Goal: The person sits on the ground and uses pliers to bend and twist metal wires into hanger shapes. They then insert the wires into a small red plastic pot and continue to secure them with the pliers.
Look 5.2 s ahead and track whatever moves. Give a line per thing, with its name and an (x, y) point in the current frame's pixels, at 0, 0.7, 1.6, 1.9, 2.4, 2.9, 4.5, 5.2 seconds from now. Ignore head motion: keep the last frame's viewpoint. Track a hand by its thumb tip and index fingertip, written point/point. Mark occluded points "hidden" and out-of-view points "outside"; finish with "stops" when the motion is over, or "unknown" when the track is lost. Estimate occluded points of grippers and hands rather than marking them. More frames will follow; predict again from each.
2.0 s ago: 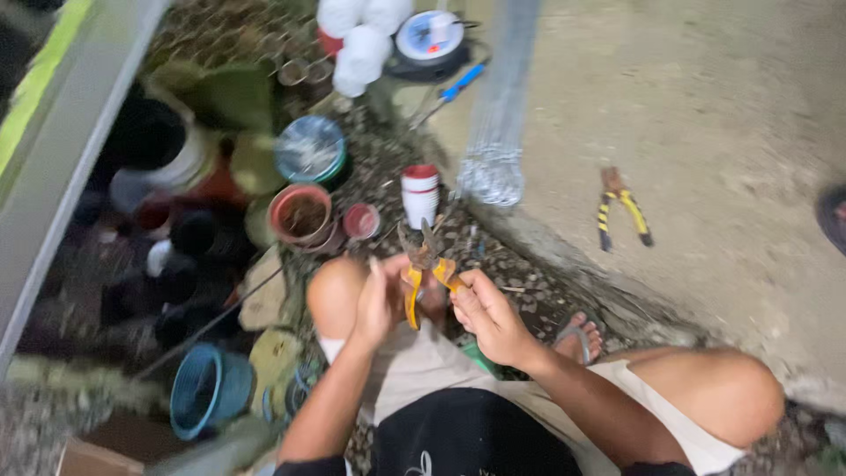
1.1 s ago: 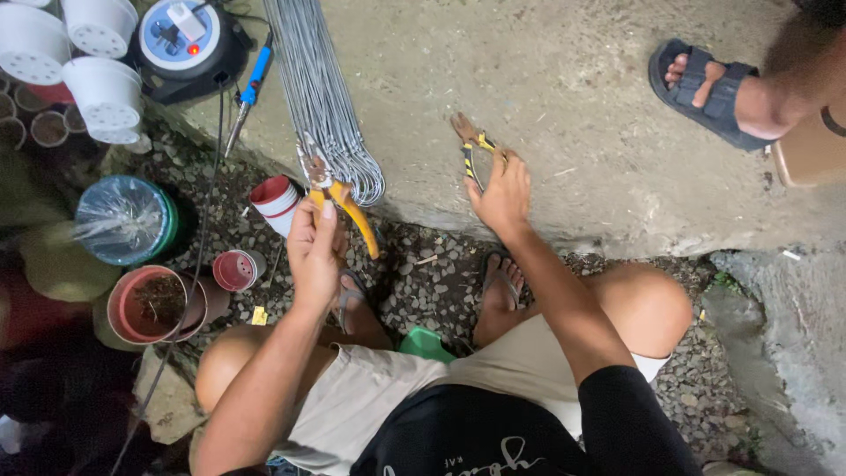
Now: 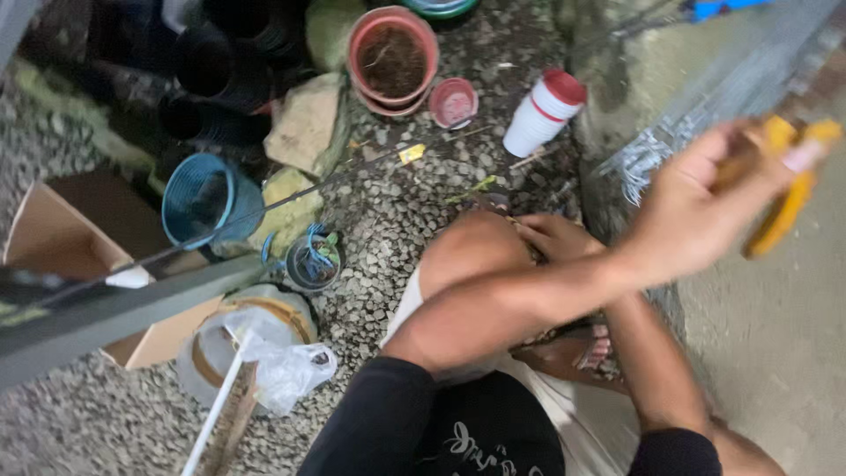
orange-handled pliers: (788, 159) (742, 256) (760, 265) (735, 336) (825, 402) (810, 382) (789, 409) (789, 409)
yellow and black striped pliers: (591, 256) (429, 208) (357, 205) (357, 205) hidden hidden hidden hidden
left hand: (781, 171)/(777, 158) (770, 241)/(767, 228) (752, 287)/(748, 268) (723, 348)/(733, 339) (710, 329)/(727, 302) (618, 224)/(618, 218) outside outside
right hand: (505, 231)/(497, 232) (407, 181)/(405, 184) (627, 270)/(590, 245) (682, 347)/(659, 315) (786, 381)/outside (761, 360)/outside unknown

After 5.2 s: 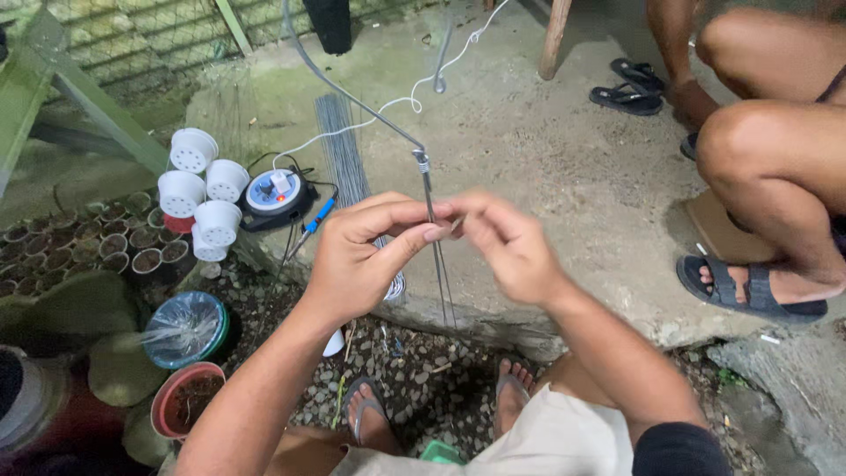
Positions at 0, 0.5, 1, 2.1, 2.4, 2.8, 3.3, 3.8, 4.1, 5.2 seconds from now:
three-strand wire hanger with hook: (431, 214) (408, 197) (395, 199) (362, 211) (351, 212) (347, 217) (362, 225) (339, 225) (334, 230) (356, 229)
left hand: (431, 233)/(439, 213) (396, 180)/(398, 144) (382, 172)/(389, 143) (343, 178)/(352, 165) (329, 175)/(340, 159) (335, 188)/(327, 167) (364, 203)/(349, 178) (335, 191)/(332, 170) (327, 189)/(322, 169) (338, 193)/(343, 172)
right hand: (460, 224)/(438, 202) (427, 262)/(419, 255) (412, 252)/(412, 246) (391, 256)/(395, 249) (386, 255)/(389, 249) (380, 248)/(381, 242) (372, 262)/(383, 254) (365, 264)/(372, 257) (360, 268)/(366, 261) (370, 272)/(377, 264)

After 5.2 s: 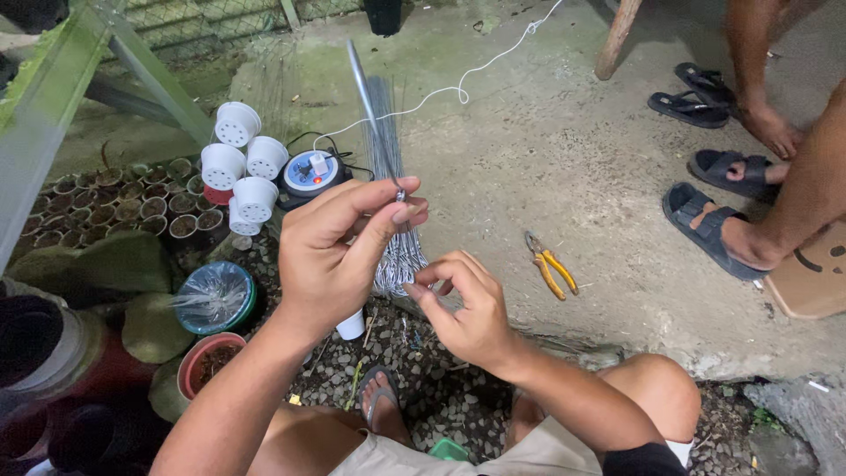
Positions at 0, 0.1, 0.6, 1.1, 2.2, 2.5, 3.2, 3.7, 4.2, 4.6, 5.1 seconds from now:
three-strand wire hanger with hook: (408, 245) (408, 244) (391, 245) (387, 235) (505, 225) (516, 211) (482, 226) (489, 217) (479, 245) (481, 251) (481, 266)
left hand: (398, 209)/(406, 187) (397, 209)/(405, 185) (385, 205)/(390, 188) (366, 182)/(371, 160) (480, 288)/(481, 262) (473, 310)/(479, 301) (462, 284)/(470, 283) (473, 302)/(464, 294) (473, 351)/(481, 348) stops
right hand: (415, 287)/(423, 280) (412, 284)/(420, 281) (412, 295)/(407, 292) (417, 308)/(408, 299) (484, 308)/(473, 304) (496, 257)/(487, 254) (476, 269)/(476, 262) (481, 284)/(478, 275) (487, 308)/(500, 308) (501, 326)/(510, 329) (529, 254)/(554, 231)

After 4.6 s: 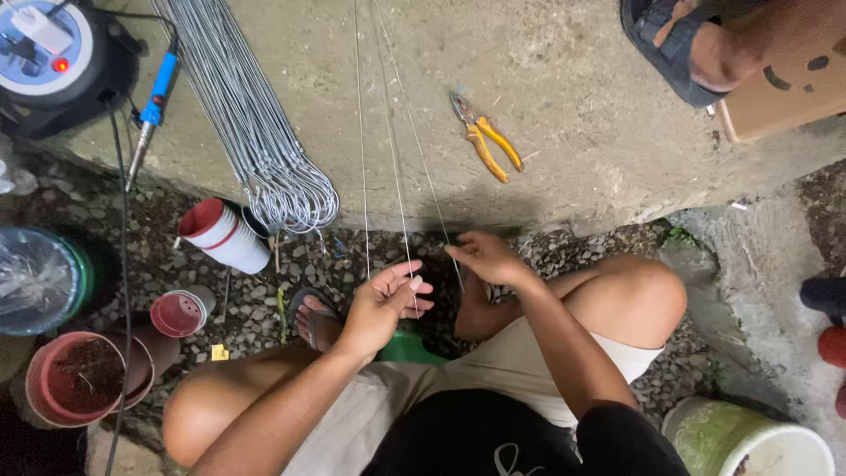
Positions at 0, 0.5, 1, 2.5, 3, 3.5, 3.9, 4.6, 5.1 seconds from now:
orange-handled pliers: (481, 134) (479, 131) (493, 264) (479, 326) (477, 326) (475, 331) (475, 333) (476, 330) (475, 354)
three-strand wire hanger with hook: (394, 139) (398, 162) (401, 193) (400, 208) (400, 206) (399, 204) (402, 209) (403, 220) (401, 229)
left hand: (414, 282)/(420, 264) (417, 284)/(422, 269) (414, 294)/(424, 286) (418, 306)/(425, 302) (417, 307)/(425, 302) (416, 311)/(422, 311) (417, 315)/(424, 319) (418, 325)/(426, 328) (415, 339)/(423, 335)
right hand: (439, 239)/(448, 231) (462, 135)/(494, 94) (497, 287)/(488, 273) (497, 335)/(489, 326) (495, 336)/(486, 329) (485, 347)/(499, 339) (479, 346)/(485, 330) (500, 343)/(494, 326) (491, 349)/(512, 369)

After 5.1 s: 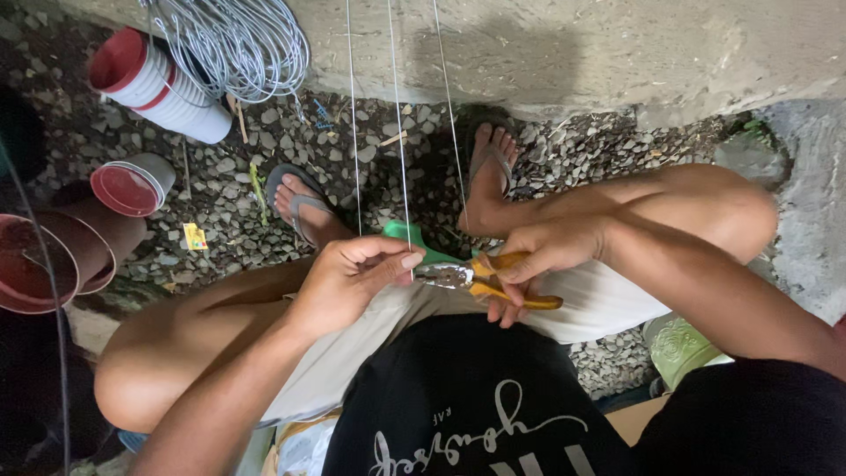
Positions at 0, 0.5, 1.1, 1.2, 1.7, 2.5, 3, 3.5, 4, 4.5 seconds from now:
orange-handled pliers: (481, 279) (481, 282) (482, 278) (482, 279) (481, 279) (536, 51) outside stops
three-strand wire hanger with hook: (398, 106) (398, 111) (398, 106) (399, 105) (408, 103) (398, 42) outside outside outside (406, 57)
left hand: (409, 262)/(419, 254) (411, 268)/(420, 260) (413, 268)/(423, 261) (414, 270)/(423, 262) (421, 265)/(420, 264) (416, 252)/(423, 246) (419, 257)/(422, 241) (411, 248)/(415, 234) (368, 196)/(369, 177) (425, 235)/(436, 212)
right hand: (503, 280)/(524, 304) (502, 274)/(530, 302) (502, 271)/(537, 292) (500, 273)/(536, 290) (492, 292)/(511, 309) (529, 91)/(540, 83) (446, 107)/(479, 71) (366, 124)/(325, 154) (430, 130)/(424, 144) (403, 161)/(406, 172)

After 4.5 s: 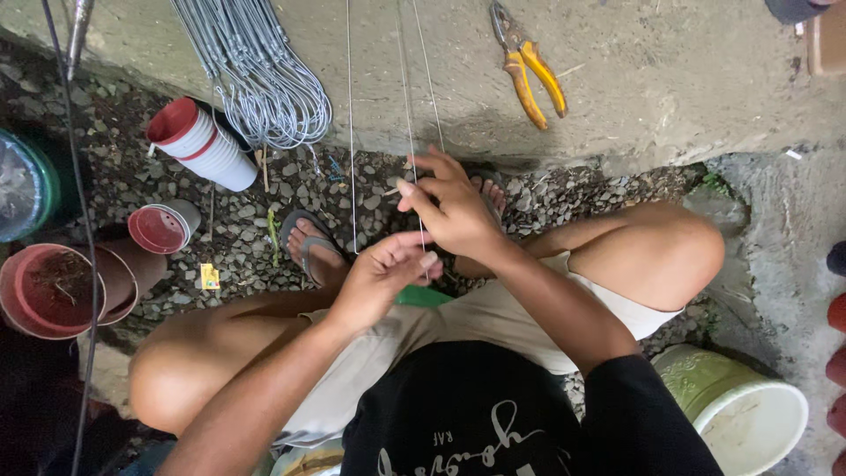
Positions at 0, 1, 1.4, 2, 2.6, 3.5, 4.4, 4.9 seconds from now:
orange-handled pliers: (522, 62) (502, 199) (487, 294) (485, 292) (485, 296) (478, 277) (473, 307) (473, 308)
three-strand wire hanger with hook: (407, 112) (405, 134) (408, 144) (408, 145) (405, 142) (404, 137) (399, 146) (400, 145)
left hand: (422, 255)/(432, 238) (414, 264)/(429, 257) (418, 270)/(429, 265) (418, 268)/(430, 263) (419, 268)/(429, 266) (420, 277)/(427, 280) (410, 282)/(419, 281) (413, 286)/(421, 287)
right hand: (404, 192)/(406, 203) (503, 224)/(514, 205) (505, 311)/(490, 285) (502, 311)/(495, 290) (496, 316)/(490, 285) (502, 267)/(497, 253) (488, 309)/(509, 329) (481, 317)/(501, 334)

